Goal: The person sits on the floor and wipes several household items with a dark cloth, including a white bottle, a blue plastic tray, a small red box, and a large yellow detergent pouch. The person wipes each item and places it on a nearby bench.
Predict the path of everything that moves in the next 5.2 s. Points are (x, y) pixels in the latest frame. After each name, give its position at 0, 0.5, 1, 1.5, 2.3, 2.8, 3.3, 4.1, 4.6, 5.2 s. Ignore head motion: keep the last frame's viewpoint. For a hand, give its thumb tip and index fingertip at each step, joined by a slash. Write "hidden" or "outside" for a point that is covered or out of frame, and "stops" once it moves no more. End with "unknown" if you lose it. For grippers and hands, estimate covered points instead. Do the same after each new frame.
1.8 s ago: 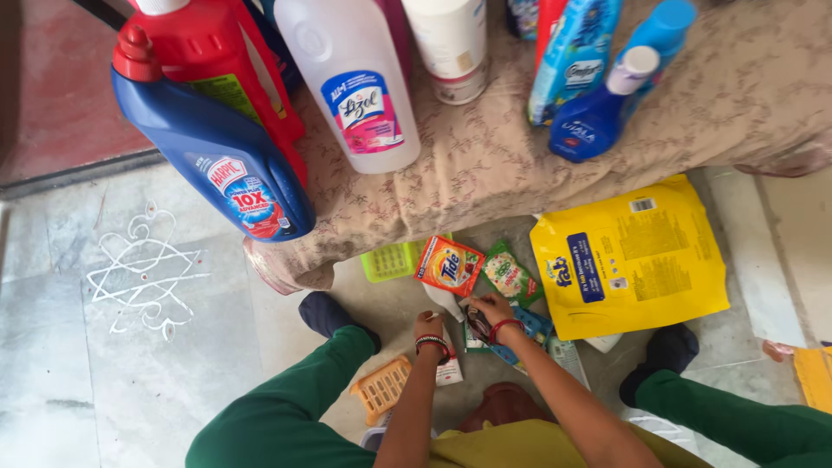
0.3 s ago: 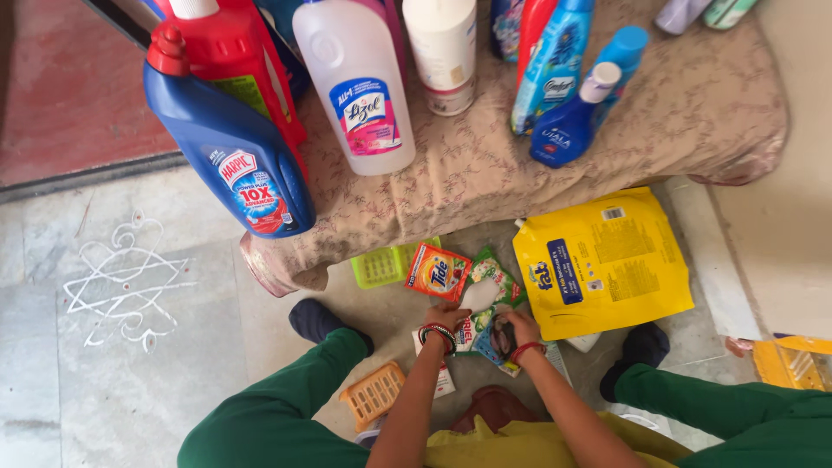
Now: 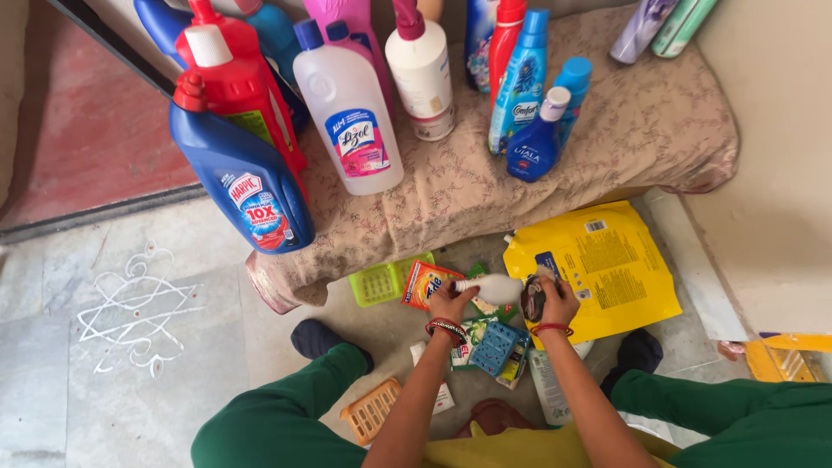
small white bottle: (494, 289) (474, 269) (464, 259) (469, 182) (473, 170) (468, 172) (475, 177) (478, 186) (478, 186) (471, 180)
dark cloth: (533, 298) (511, 298) (494, 300) (481, 215) (472, 209) (469, 195) (486, 180) (496, 177) (496, 169) (490, 181)
left hand: (477, 288)/(468, 281) (468, 258)/(473, 254) (450, 259)/(471, 255) (457, 210)/(468, 193) (455, 199)/(468, 187) (451, 203)/(463, 186) (459, 201)/(469, 183) (465, 203)/(473, 186) (462, 203)/(472, 188) (461, 206)/(465, 189)
right hand: (546, 275)/(547, 274) (504, 283)/(511, 273) (487, 306)/(490, 273) (481, 231)/(473, 208) (478, 216)/(463, 195) (473, 212)/(458, 189) (487, 199)/(471, 173) (494, 168)/(493, 139) (495, 173)/(489, 145) (488, 191)/(482, 160)

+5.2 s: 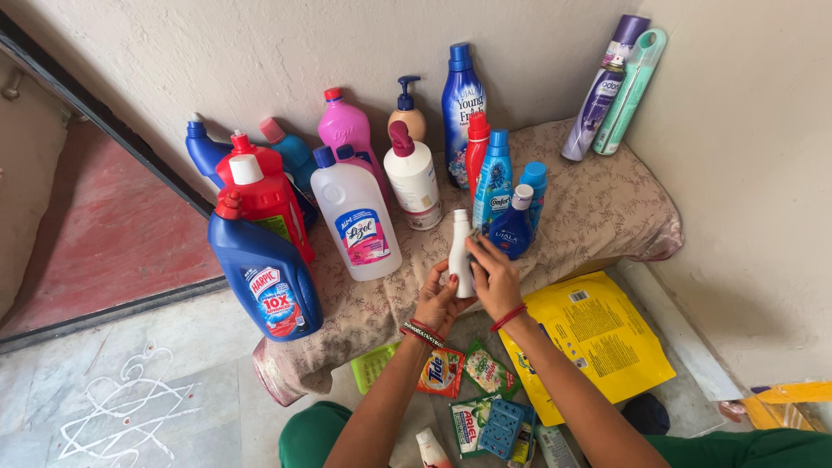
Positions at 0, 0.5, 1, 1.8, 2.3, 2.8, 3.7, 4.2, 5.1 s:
small white bottle: (460, 255) (456, 254) (458, 259) (458, 257) (465, 262) (472, 270) (458, 271) (453, 269) (468, 275)
dark cloth: (476, 254) (484, 270) (481, 286) (468, 279) (476, 277) (477, 251) (481, 276) (469, 298) (484, 315)
right hand: (475, 262)/(468, 237) (476, 268)/(477, 243) (471, 288)/(475, 261) (470, 297)/(461, 270) (476, 274)/(474, 245) (479, 260)/(473, 233) (476, 270)/(467, 248) (472, 299)/(466, 272) (472, 311)/(476, 300)

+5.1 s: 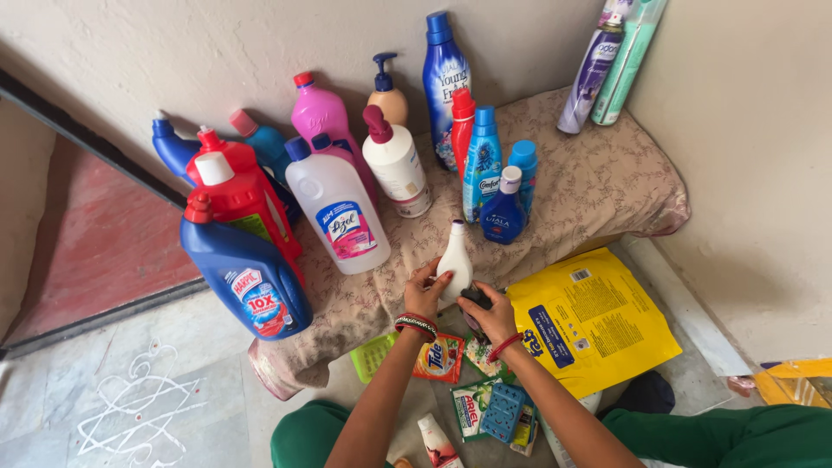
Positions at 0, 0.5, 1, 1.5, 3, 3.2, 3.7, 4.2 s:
small white bottle: (455, 264) (454, 234) (453, 223) (458, 212) (449, 208) (449, 208) (443, 213) (441, 215)
dark cloth: (474, 303) (473, 272) (472, 265) (470, 263) (479, 281) (479, 280) stops
left hand: (450, 275)/(441, 260) (457, 251)/(441, 241) (466, 248)/(440, 224) (473, 236)/(444, 212) (461, 272)/(449, 264) (459, 270)/(446, 262) (450, 236)/(426, 229) (449, 240)/(426, 236)
right hand: (462, 300)/(466, 288) (461, 268)/(473, 257) (462, 265)/(469, 251) (460, 265)/(468, 247) (469, 279)/(480, 269) (469, 279)/(481, 270) (466, 272)/(477, 261) (465, 272)/(477, 261)

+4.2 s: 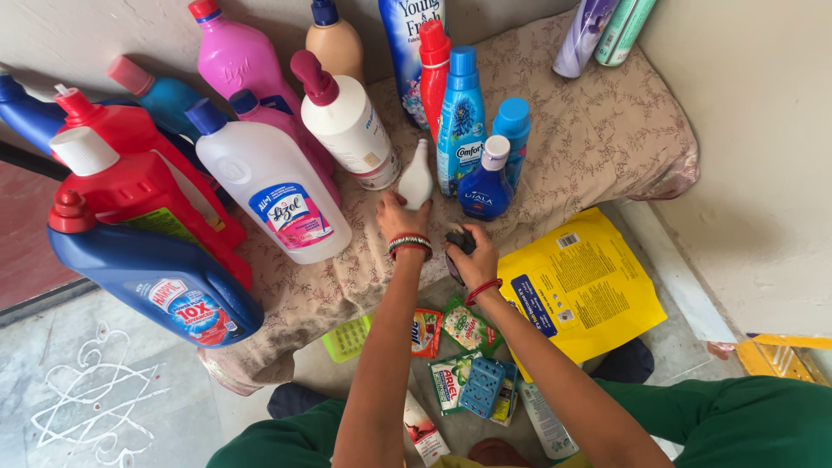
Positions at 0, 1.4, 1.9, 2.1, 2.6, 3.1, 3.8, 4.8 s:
small white bottle: (416, 178) (431, 217) (440, 204) (437, 195) (483, 239) (526, 217) (520, 205) (519, 200)
dark cloth: (459, 244) (457, 247) (460, 240) (460, 241) (502, 267) (555, 223) (548, 203) (541, 200)
left hand: (427, 203)/(400, 200) (444, 221)/(426, 204) (458, 216)/(429, 186) (465, 208)/(423, 195) (506, 259)/(465, 232) (525, 263)/(506, 232) (502, 233)/(482, 219) (524, 222)/(512, 209)
right hand: (447, 243)/(460, 228) (451, 247)/(449, 214) (451, 238)/(454, 219) (454, 240)/(458, 219) (485, 262)/(500, 245) (534, 230)/(539, 207) (535, 215)/(527, 197) (532, 208)/(532, 191)

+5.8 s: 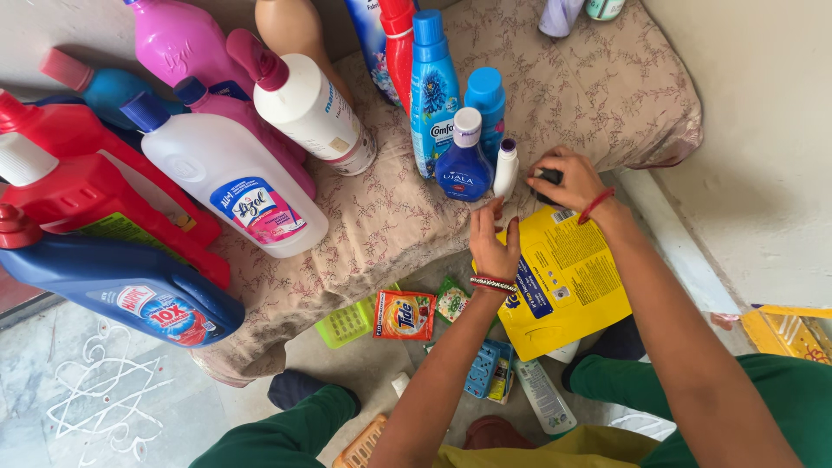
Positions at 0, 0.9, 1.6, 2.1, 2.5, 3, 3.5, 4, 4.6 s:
dark cloth: (549, 181) (494, 336) (506, 352) (499, 306) (518, 263) (447, 324) (447, 319) (467, 285) (458, 313)
blue plastic tray: (482, 369) (477, 359) (472, 355) (458, 329) (460, 285) (466, 293) (483, 301) (456, 311) (466, 304)
left hand: (514, 220)/(502, 198) (471, 365)/(458, 361) (492, 379)/(450, 353) (469, 349)/(439, 322) (434, 283)/(450, 274) (414, 281)/(461, 290) (429, 284)/(469, 298) stops
right hand: (531, 185)/(535, 174) (486, 313)/(494, 315) (503, 336)/(509, 335) (496, 301)/(501, 291) (516, 255)/(527, 240) (451, 336)/(443, 301) (469, 342)/(449, 325) (476, 300)/(471, 268) (469, 327)/(445, 310)

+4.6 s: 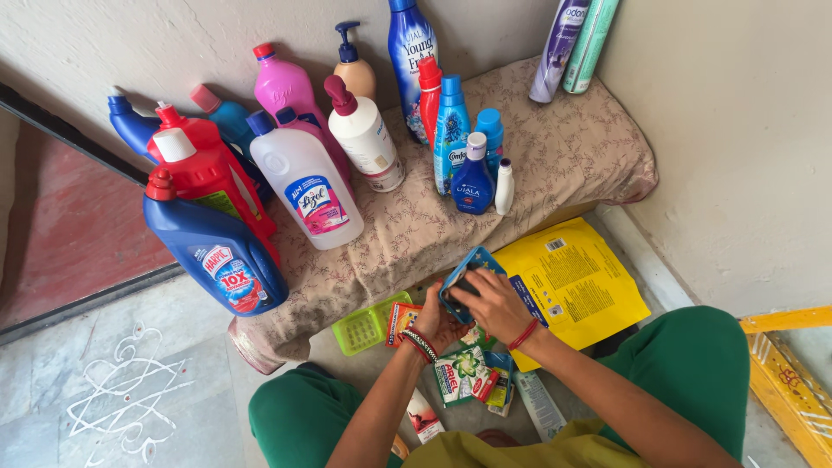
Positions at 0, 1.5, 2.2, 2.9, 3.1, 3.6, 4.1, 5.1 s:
dark cloth: (463, 291) (421, 238) (422, 245) (456, 246) (430, 258) (460, 229) (437, 267) (431, 255)
blue plastic tray: (469, 279) (417, 225) (421, 230) (426, 236) (425, 244) (433, 248) (420, 250) (422, 270)
left hand: (436, 280)/(469, 299) (403, 252)/(404, 236) (405, 253)/(412, 239) (420, 269)/(410, 246) (421, 274)/(412, 248) (427, 278)/(421, 249) (399, 261)/(384, 248) (406, 261)/(407, 261)
right hand: (472, 306)/(453, 287) (435, 263)/(416, 249) (433, 267)/(417, 256) (467, 247)/(460, 234) (445, 268)/(419, 254) (468, 243)/(445, 228) (451, 277)/(430, 264) (438, 270)/(422, 253)

